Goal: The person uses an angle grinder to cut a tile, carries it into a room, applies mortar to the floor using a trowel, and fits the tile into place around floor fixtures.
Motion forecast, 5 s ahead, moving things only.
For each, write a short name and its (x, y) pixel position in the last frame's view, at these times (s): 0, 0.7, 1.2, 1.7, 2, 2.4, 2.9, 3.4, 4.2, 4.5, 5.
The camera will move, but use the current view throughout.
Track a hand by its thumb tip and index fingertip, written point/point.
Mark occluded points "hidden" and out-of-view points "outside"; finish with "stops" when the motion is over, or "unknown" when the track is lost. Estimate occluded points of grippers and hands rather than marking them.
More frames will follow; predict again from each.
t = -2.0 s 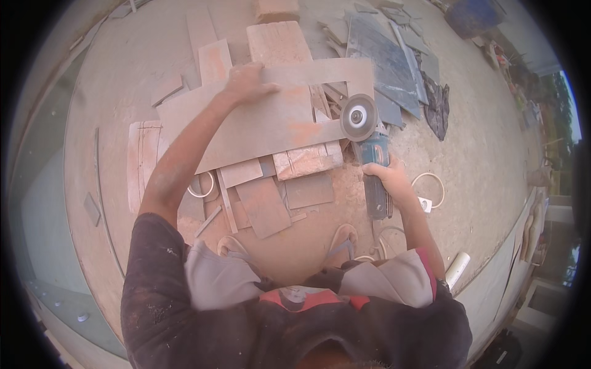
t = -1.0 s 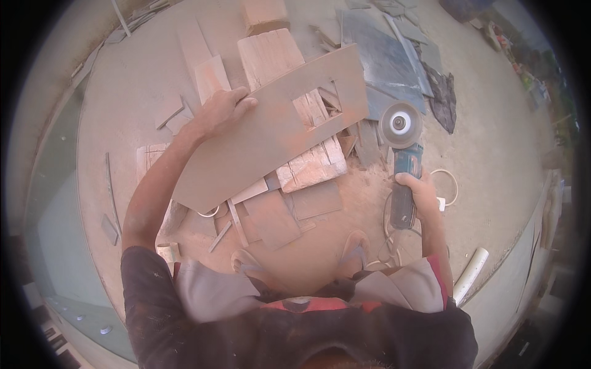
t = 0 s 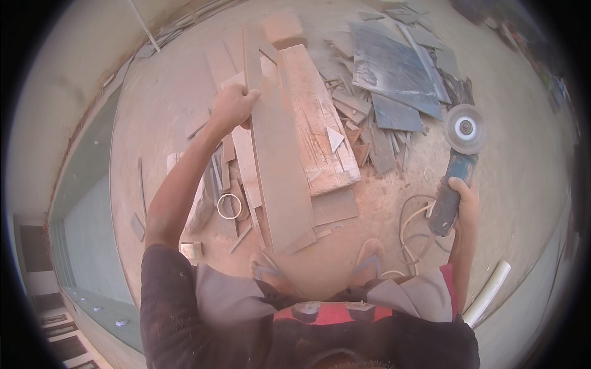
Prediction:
beige tile with square cutout: (277, 148) (291, 146) (295, 137) (309, 85) (298, 66) (283, 55) (293, 61) (278, 70) (282, 72) stops
blue angle grinder: (459, 171) (464, 174) (483, 187) (513, 196) (498, 189) (438, 180) (356, 174) (321, 161) (316, 156) stops
left hand: (256, 92)/(250, 107) (270, 118)/(276, 103) (272, 113)/(271, 105) (278, 74)/(271, 75) (266, 51)/(267, 53) (248, 24)/(258, 25) (245, 50)/(248, 58) (228, 69)/(233, 69) (235, 74)/(240, 71) (237, 74)/(242, 73) (238, 78)/(242, 73)
right hand: (454, 178)/(450, 176) (457, 184)/(455, 179) (477, 197)/(474, 191) (508, 202)/(498, 197) (493, 198)/(486, 187) (434, 196)/(430, 184) (354, 193)/(357, 180) (321, 177)/(322, 165) (314, 171)/(319, 162) (313, 170)/(318, 160) (311, 169)/(316, 157)

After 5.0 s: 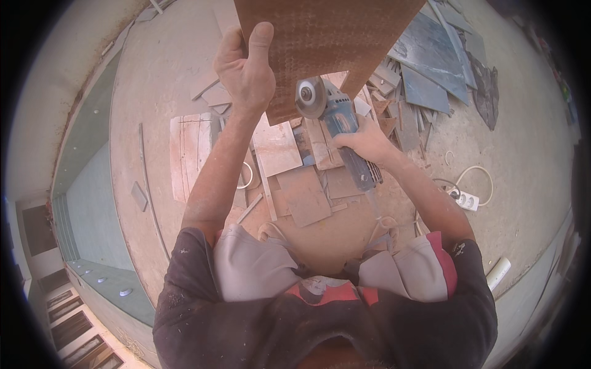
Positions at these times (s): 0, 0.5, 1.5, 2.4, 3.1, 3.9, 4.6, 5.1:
beige tile with square cutout: (325, 28) (329, 28) (337, 26) (362, 7) outside outside outside outside
blue angle grinder: (340, 125) (343, 124) (348, 127) (396, 123) (392, 121) stops
left hand: (265, 30)/(268, 24) (267, 27)/(270, 29) (275, 29)/(276, 28) outside/(327, 1) outside/(330, 4) (353, 3)/(346, 7) (360, 6)/(345, 11) (363, 7)/(350, 15)
right hand: (337, 142)/(342, 127) (341, 141)/(347, 128) (347, 145)/(352, 131) (392, 143)/(402, 123) (390, 142)/(400, 121) (388, 139)/(399, 116) stops

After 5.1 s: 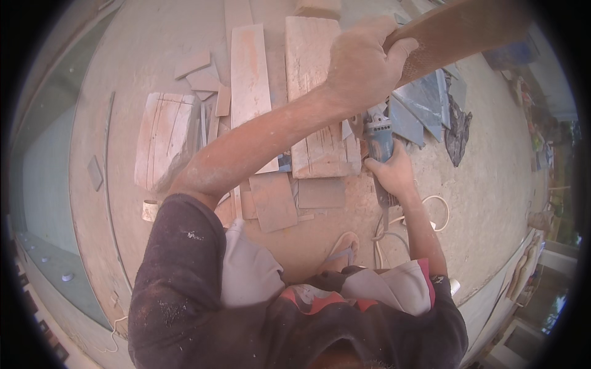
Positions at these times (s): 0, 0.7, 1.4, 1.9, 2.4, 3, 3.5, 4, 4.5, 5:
beige tile with square cutout: (432, 42) (317, 7) (229, 46) (246, 81) (244, 114) (241, 120) (241, 121) (241, 121) (255, 112) (215, 117)
blue angle grinder: (380, 143) (400, 177) (400, 171) (402, 169) (405, 169) (399, 161) (378, 136) (376, 131) (382, 127) (363, 113)
left hand: (411, 47)/(394, 48) outside (221, 43)/(209, 45) (246, 95)/(240, 94) (265, 143)/(266, 138) (302, 168)/(299, 154) (365, 229)/(368, 204) (345, 190)/(339, 161) (209, 111)/(219, 114) (158, 125)/(171, 120)
right hand: (374, 161)/(387, 142) (389, 194)/(399, 180) (391, 185)/(397, 176) (394, 183)/(398, 170) (397, 181)/(401, 170) (393, 170)/(393, 163) (377, 145)/(366, 147) (376, 139)/(363, 141) (380, 133)/(368, 137) (365, 116)/(351, 124)

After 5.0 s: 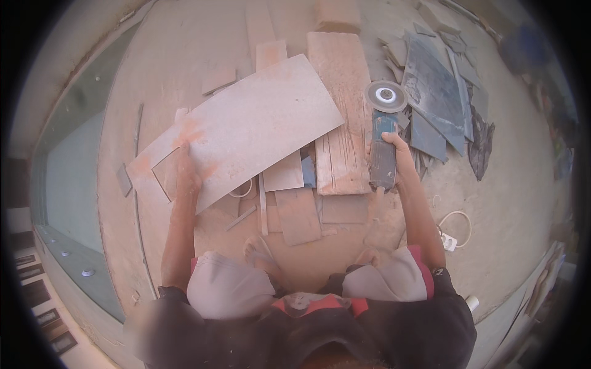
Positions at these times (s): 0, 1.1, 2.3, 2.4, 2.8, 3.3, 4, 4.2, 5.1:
beige tile with square cutout: (242, 134) (180, 145) hidden hidden hidden hidden hidden hidden hidden
blue angle grinder: (384, 131) (352, 117) hidden hidden hidden hidden hidden hidden hidden
left hand: (187, 140)/(199, 135) (127, 175)/(139, 169) unknown
right hand: (386, 134)/(373, 142) (349, 155)/(371, 144) unknown

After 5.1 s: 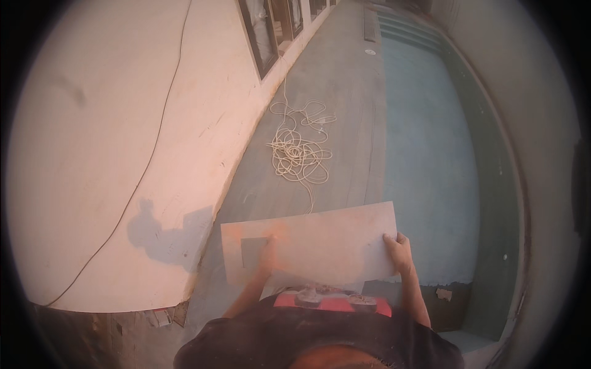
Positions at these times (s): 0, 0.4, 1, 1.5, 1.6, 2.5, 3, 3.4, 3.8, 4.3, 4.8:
beige tile with square cutout: (312, 247) (330, 146) (357, 60) (347, 28) (342, 21) (292, 1) (265, 2) (246, 12) (231, 14) (216, 19) (193, 29)
left hand: (274, 238)/(281, 239) (297, 144)/(300, 146) (328, 65)/(332, 69) (324, 36)/(329, 39) (320, 30)/(325, 34) (276, 12)/(278, 13) (250, 17)/(251, 19) (245, 26)/(244, 29) (229, 27)/(228, 30) (212, 31)/(212, 34) (189, 43)/(190, 45)
right hand: (387, 236)/(385, 236) (387, 130)/(387, 135) (387, 45)/(388, 50) (364, 12)/(367, 16) (356, 5)/(359, 9) outside outside outside (230, 1)/(230, 3) (216, 7)/(216, 9) (193, 16)/(194, 17)

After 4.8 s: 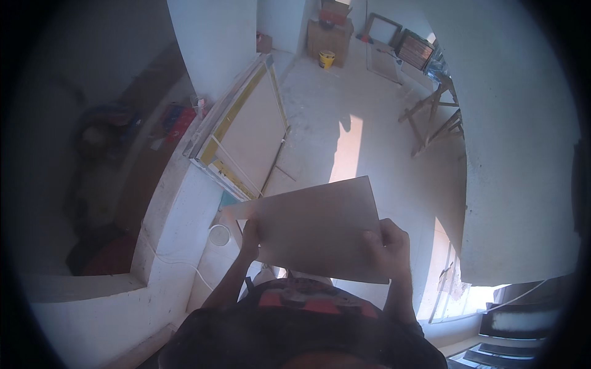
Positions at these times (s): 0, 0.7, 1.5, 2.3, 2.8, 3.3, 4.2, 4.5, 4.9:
beige tile with square cutout: (309, 229) (347, 105) (373, 60) (391, 32) (395, 26) (389, 16) outside outside outside
left hand: (253, 217)/(264, 215) (306, 121)/(304, 126) (351, 61)/(345, 70) (379, 29)/(372, 34) (387, 23)/(380, 26) (381, 16)/(373, 19) (360, 1)/(357, 4) outside/(352, 2) outside
right hand: (366, 232)/(370, 230) (385, 72)/(387, 77) (405, 49)/(407, 53) (417, 33)/(418, 35) (418, 27)/(418, 29) (407, 13)/(407, 15) outside outside outside

